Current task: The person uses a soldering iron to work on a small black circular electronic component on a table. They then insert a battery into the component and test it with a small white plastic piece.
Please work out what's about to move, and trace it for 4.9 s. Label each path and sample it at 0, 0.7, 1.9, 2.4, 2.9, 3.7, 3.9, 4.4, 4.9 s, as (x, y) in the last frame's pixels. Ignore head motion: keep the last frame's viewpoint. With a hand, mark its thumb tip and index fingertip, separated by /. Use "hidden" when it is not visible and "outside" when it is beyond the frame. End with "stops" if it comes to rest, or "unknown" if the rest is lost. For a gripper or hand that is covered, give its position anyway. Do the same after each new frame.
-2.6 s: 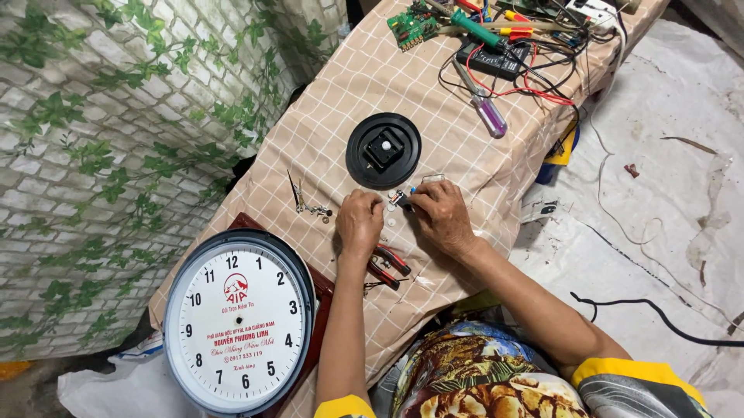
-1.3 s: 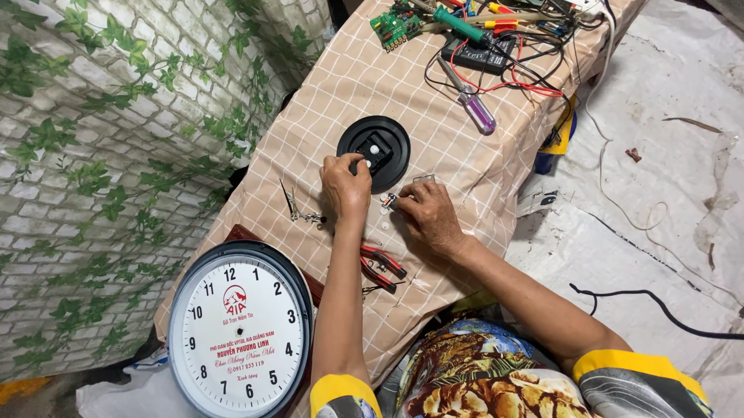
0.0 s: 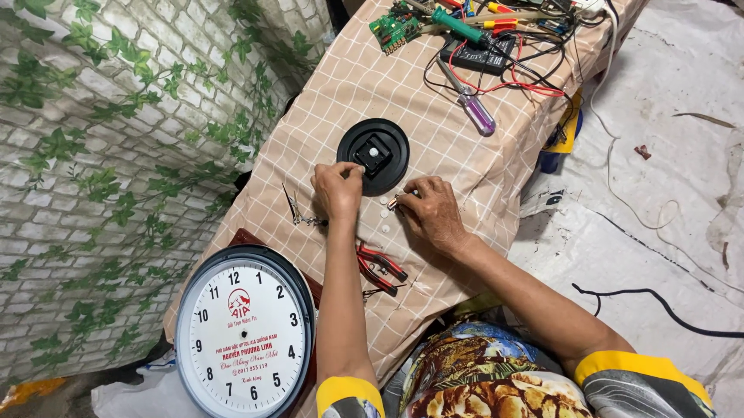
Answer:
small white plastic gear: (362, 170) (372, 158) stops
small white plastic gear: (385, 212) (385, 212) (385, 212) (383, 202) (382, 192) (379, 156) stops
small white plastic gear: (385, 230) (385, 230) (385, 230) (385, 230) (385, 230) (385, 230) (385, 230) (376, 203) (367, 176)
left hand: (359, 171)/(357, 173) (363, 158)/(365, 160) (356, 164)/(354, 166) (383, 202)/(378, 198) (377, 194)/(375, 195) (371, 159)/(370, 162) (367, 159)/(367, 159) (386, 220)/(381, 211) (363, 179)/(361, 180)

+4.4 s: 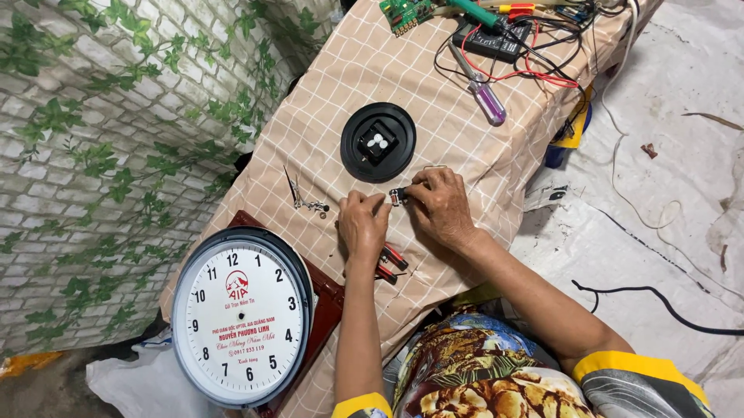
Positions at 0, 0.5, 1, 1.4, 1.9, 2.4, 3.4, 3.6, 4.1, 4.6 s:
small white plastic gear: (379, 190) (371, 163) (375, 148) stops
left hand: (388, 209)/(383, 200) (366, 166)/(365, 167) (369, 147)/(369, 147) (364, 152)/(361, 150) (390, 218)/(385, 213) (389, 214)/(385, 212) (387, 216)/(388, 208) (389, 216)/(389, 206) (384, 212)/(378, 202) (380, 211)/(377, 204)
right hand: (409, 200)/(407, 193) (412, 202)/(409, 195) (412, 198)/(410, 193) (414, 196)/(413, 190) (413, 200)/(409, 194) (414, 196)/(411, 191) (392, 210)/(389, 207) (394, 212)/(392, 210) (393, 150)/(389, 145) (385, 147)/(384, 144)

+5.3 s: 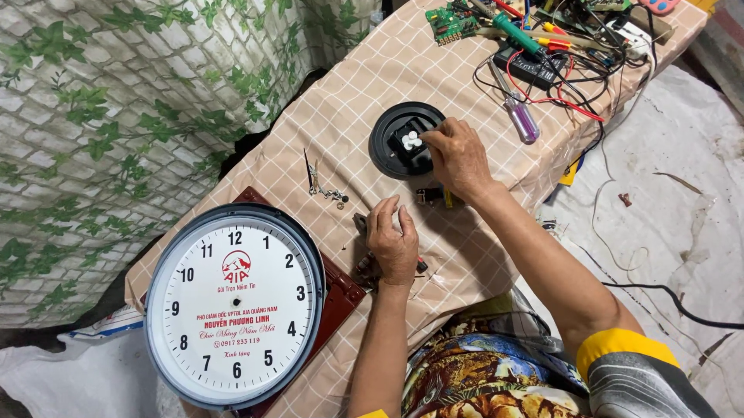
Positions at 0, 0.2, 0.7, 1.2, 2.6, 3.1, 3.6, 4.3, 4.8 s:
small circuit board with copper coil: (427, 195) (427, 195) (427, 195) (428, 197) (437, 194) (428, 185) (418, 148) (418, 139) (417, 133)
left hand: (399, 206)/(397, 197) (398, 207)/(398, 198) (398, 208)/(400, 199) (325, 229)/(323, 220) (428, 209)/(423, 190) (423, 194)/(418, 183) (403, 148)/(402, 146) (403, 137)/(400, 135) (404, 136)/(401, 129)
right hand: (430, 144)/(424, 141) (426, 148)/(415, 145) (428, 151)/(417, 147) (439, 202)/(433, 195) (463, 204)/(461, 177) (431, 191)/(429, 186) (421, 156)/(418, 146) (422, 150)/(421, 138) (422, 146)/(419, 143)

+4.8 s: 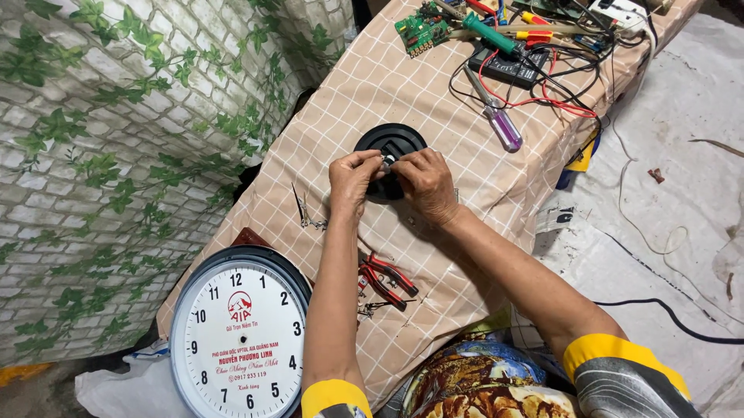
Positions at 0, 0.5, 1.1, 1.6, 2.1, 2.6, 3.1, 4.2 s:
right hand: (399, 170)/(394, 169) (397, 171)/(389, 169) (396, 173)/(390, 167) (396, 173)/(390, 166) (402, 167)/(393, 160) (399, 145)/(393, 138) (382, 153)/(378, 144) (399, 169)/(396, 161)

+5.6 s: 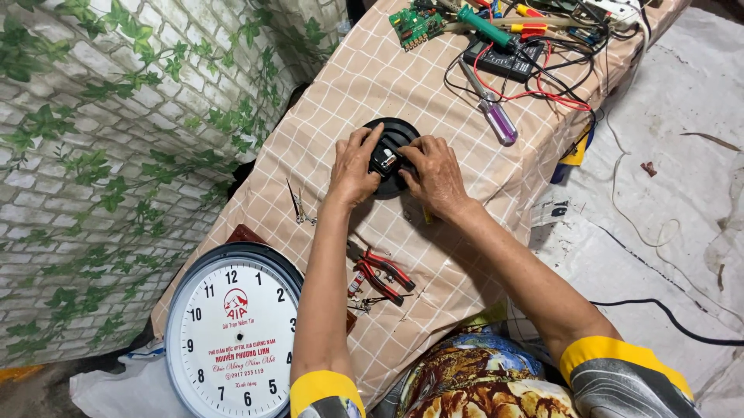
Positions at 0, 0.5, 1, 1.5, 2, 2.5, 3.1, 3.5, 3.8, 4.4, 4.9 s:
black square clock movement housing: (386, 159) (388, 162) (383, 166) (381, 166) (381, 168) (382, 172) (380, 177) (376, 177) (374, 180) (386, 203) (391, 212)
small circuit board with copper coil: (388, 161) (389, 165) (390, 168) (387, 170) (387, 172) (388, 175) (390, 183) (386, 181) (384, 181) (398, 208) (399, 217)
left hand: (373, 174)/(380, 125) (378, 175)/(388, 136) (387, 183)/(374, 151) (394, 183)/(371, 151) (384, 174)/(369, 150) (382, 178)/(366, 153) (389, 184)/(367, 157) (385, 186)/(360, 161) (380, 187)/(357, 164) (396, 210)/(369, 180) (396, 214)/(386, 198)
right hand: (402, 172)/(400, 151) (405, 177)/(403, 154) (397, 173)/(396, 151) (396, 171)/(390, 154) (399, 172)/(389, 156) (399, 176)/(391, 157) (389, 190)/(384, 170) (384, 188)/(382, 166) (412, 180)/(412, 156) (406, 215)/(402, 195) (407, 222)/(401, 205)

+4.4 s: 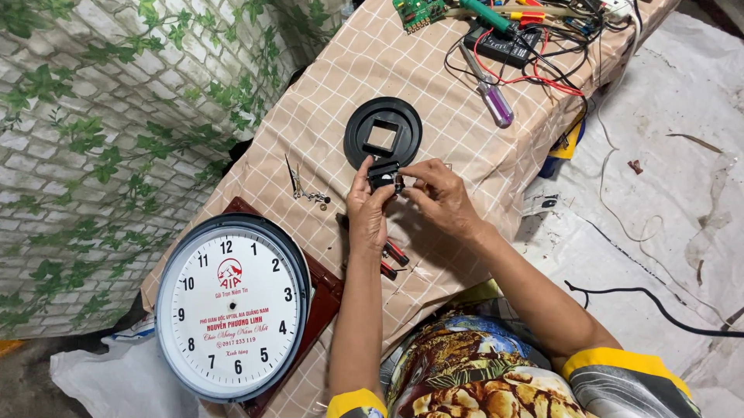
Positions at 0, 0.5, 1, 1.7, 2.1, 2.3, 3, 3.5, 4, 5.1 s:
black square clock movement housing: (385, 178) (389, 187) (395, 185) (380, 134) stops
small circuit board with copper coil: (396, 183) (397, 193) (400, 193) (381, 141) (382, 143) (382, 142) (385, 139) stops
clear square plastic cover: (441, 174) (441, 174) (441, 174) (441, 174) (441, 174) (441, 174) (441, 174) (441, 174) (442, 180) (422, 183)
left hand: (394, 187)/(369, 157) (394, 192)/(384, 176) (398, 191)/(392, 167) (376, 138)/(367, 122) (373, 137)/(367, 123) (370, 138)/(365, 125) (369, 139)/(366, 127) (365, 150)/(351, 128) (419, 205)/(406, 183) (404, 192)/(404, 191)
right hand: (404, 189)/(401, 169) (405, 197)/(399, 180) (402, 192)/(403, 170) (389, 135)/(382, 120) (391, 134)/(384, 122) (390, 136)/(384, 123) (394, 130)/(389, 118) (447, 157)/(442, 145) (439, 199)/(435, 163) (423, 201)/(432, 160)

